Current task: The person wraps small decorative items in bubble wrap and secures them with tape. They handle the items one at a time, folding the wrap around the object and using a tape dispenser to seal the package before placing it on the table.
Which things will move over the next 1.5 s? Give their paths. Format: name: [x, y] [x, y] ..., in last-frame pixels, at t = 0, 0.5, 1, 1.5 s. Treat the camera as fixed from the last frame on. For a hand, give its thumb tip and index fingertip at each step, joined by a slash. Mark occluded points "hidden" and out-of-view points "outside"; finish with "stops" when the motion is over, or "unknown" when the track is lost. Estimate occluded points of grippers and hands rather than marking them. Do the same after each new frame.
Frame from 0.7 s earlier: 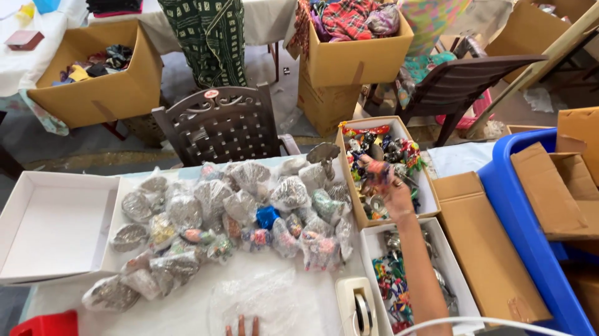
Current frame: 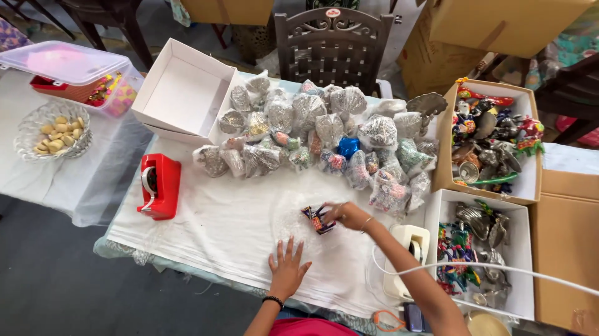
left hand: [310, 263]/[302, 241] [305, 251]/[296, 228] [295, 246]/[284, 223] [304, 238]/[299, 212]

